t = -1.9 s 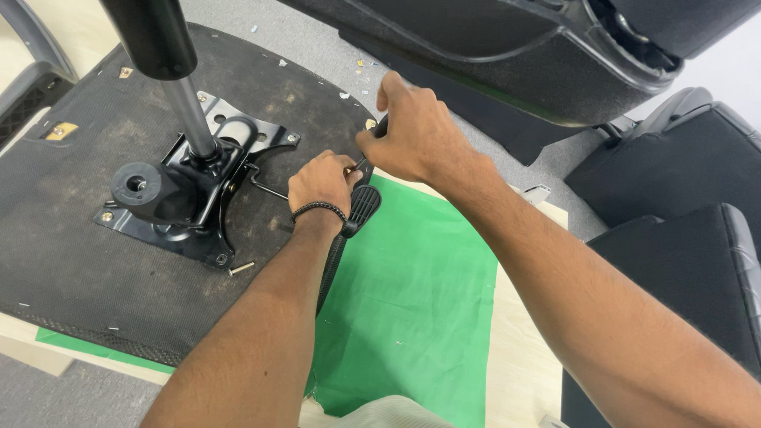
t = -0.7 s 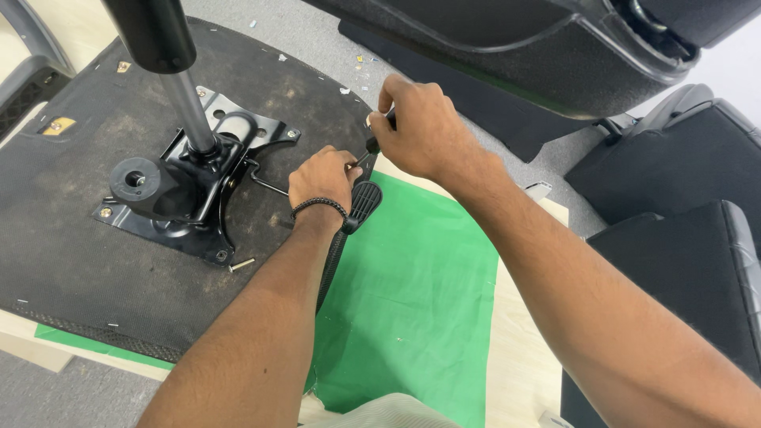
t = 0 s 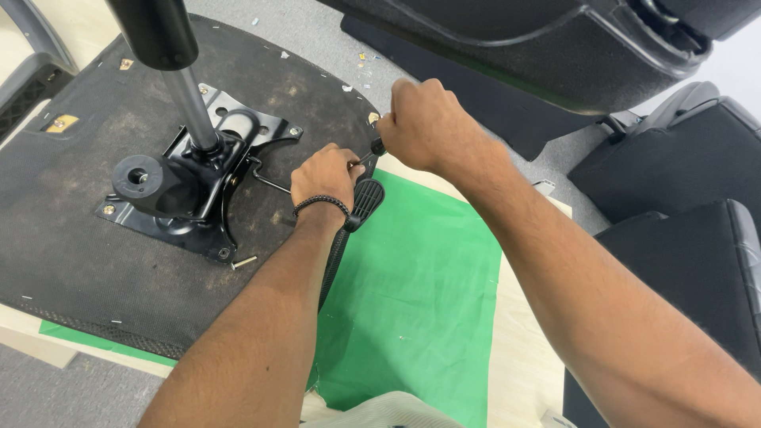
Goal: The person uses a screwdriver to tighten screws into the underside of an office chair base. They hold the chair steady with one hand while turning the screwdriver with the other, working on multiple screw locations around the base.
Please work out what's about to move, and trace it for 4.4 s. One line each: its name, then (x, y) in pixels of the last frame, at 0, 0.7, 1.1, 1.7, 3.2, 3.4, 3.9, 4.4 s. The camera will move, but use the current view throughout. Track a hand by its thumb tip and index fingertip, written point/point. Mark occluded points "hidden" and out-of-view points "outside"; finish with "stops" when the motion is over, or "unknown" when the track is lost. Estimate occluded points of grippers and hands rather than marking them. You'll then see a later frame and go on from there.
right hand: (395, 119)/(407, 120) (376, 122)/(397, 124) (390, 147)/(396, 123) (393, 142)/(391, 124) (379, 113)/(404, 127) (388, 138)/(389, 126) (387, 116)/(400, 125) (379, 116)/(396, 116)

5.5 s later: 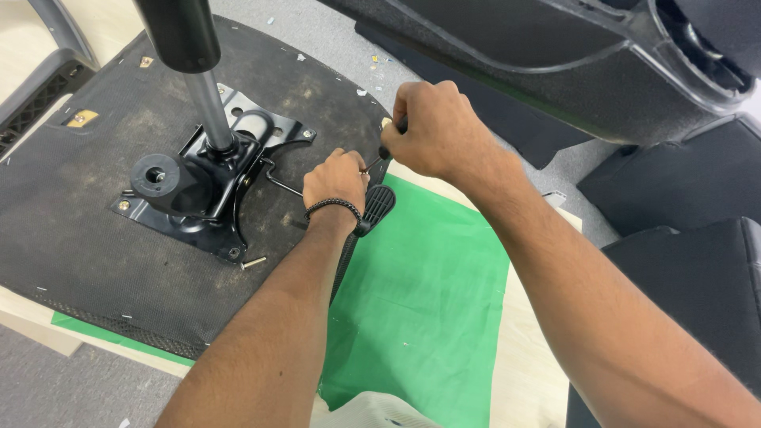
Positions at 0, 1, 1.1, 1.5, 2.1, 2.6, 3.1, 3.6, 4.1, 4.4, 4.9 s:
black-handled screwdriver: (388, 147) (385, 146) (387, 145) (389, 138) (398, 145) (389, 159) (393, 143) (385, 129) (384, 130) (387, 125) (383, 134)
left hand: (366, 175)/(358, 173) (366, 177)/(361, 170) (365, 177)/(361, 168) (367, 178)/(363, 167) (359, 175)/(363, 166) (350, 185)/(370, 165) (342, 185)/(360, 156) (343, 184)/(358, 155) (343, 187)/(359, 155) (346, 181)/(358, 155) (343, 181)/(359, 158)
right hand: (395, 133)/(407, 127) (378, 126)/(408, 128) (390, 132)/(407, 130) (372, 137)/(405, 124) (411, 158)/(413, 141) (407, 147)/(425, 164) (395, 147)/(406, 135) (370, 129)/(405, 114) (384, 133)/(394, 93) (378, 122)/(402, 105) (380, 125)/(402, 122)

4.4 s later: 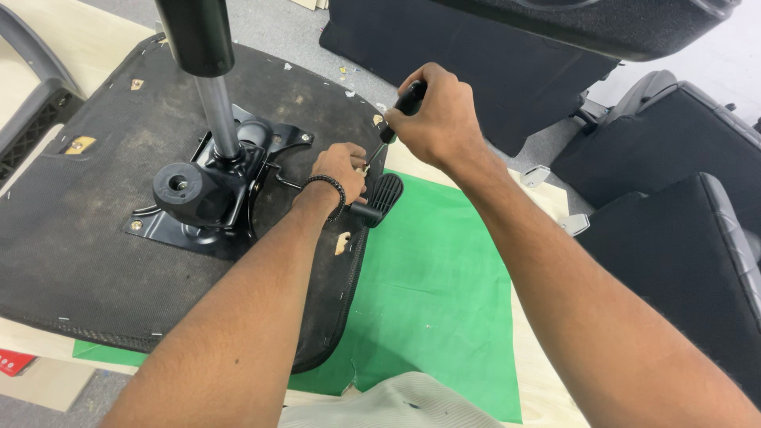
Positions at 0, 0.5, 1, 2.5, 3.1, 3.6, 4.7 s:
right hand: (390, 113)/(410, 95) (393, 116)/(412, 111) (392, 116)/(415, 109) (414, 131)/(411, 101) (397, 133)/(396, 109) (389, 133)/(403, 104) (392, 108)/(419, 84)

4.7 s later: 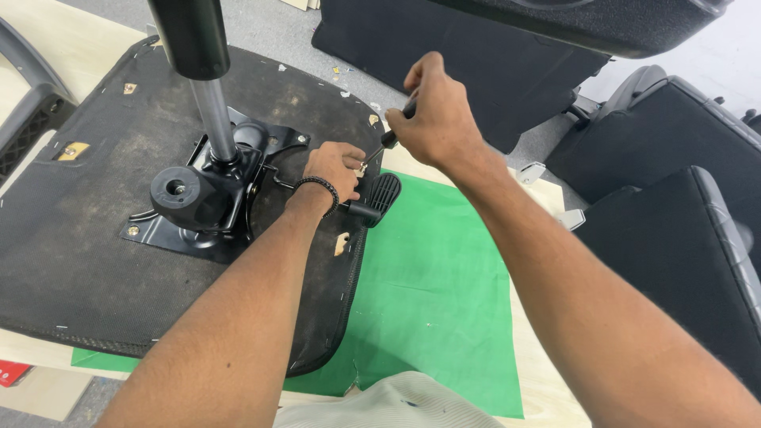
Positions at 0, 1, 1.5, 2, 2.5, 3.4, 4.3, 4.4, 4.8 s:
black-handled screwdriver: (398, 124) (397, 112) (397, 102) (396, 101) (399, 102) stops
right hand: (388, 109)/(414, 84) (385, 114)/(412, 66) (392, 111)/(406, 62) (389, 111)/(400, 59) (391, 109)/(399, 64) (386, 104)/(414, 70) (401, 111)/(410, 69) (389, 110)/(408, 72) (395, 108)/(420, 69)

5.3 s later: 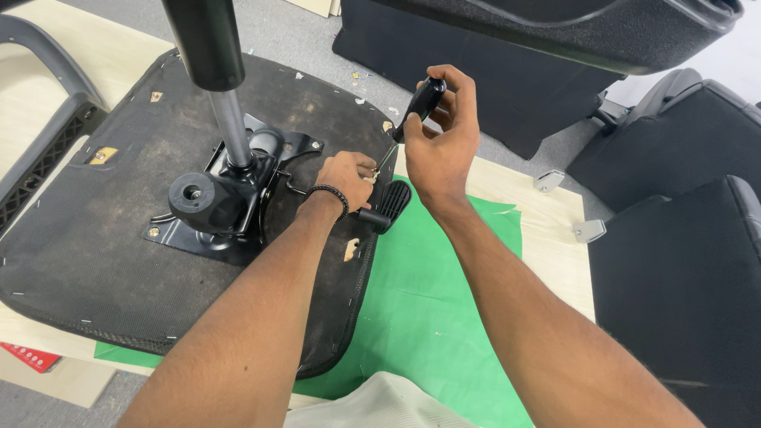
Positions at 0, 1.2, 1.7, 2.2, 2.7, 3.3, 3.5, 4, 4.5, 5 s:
right hand: (410, 114)/(432, 70) (403, 106)/(421, 72) (410, 102)/(434, 73) (395, 108)/(417, 74) (404, 107)/(418, 75) (409, 110)/(430, 71) (418, 110)/(424, 63) (417, 117)/(425, 59) (418, 110)/(434, 59) (407, 110)/(420, 56)

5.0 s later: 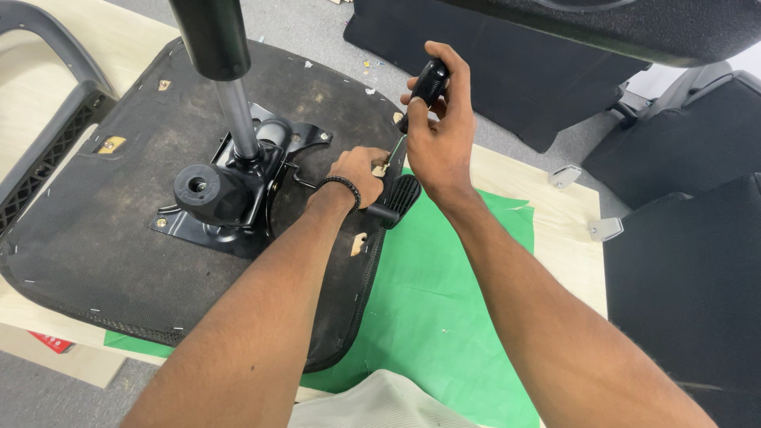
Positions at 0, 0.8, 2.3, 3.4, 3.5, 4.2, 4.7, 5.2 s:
right hand: (417, 102)/(431, 45) (428, 95)/(443, 41) (413, 92)/(446, 53) (425, 101)/(451, 43) (423, 101)/(453, 41) (414, 96)/(446, 54) (431, 94)/(447, 52) (424, 92)/(442, 46)

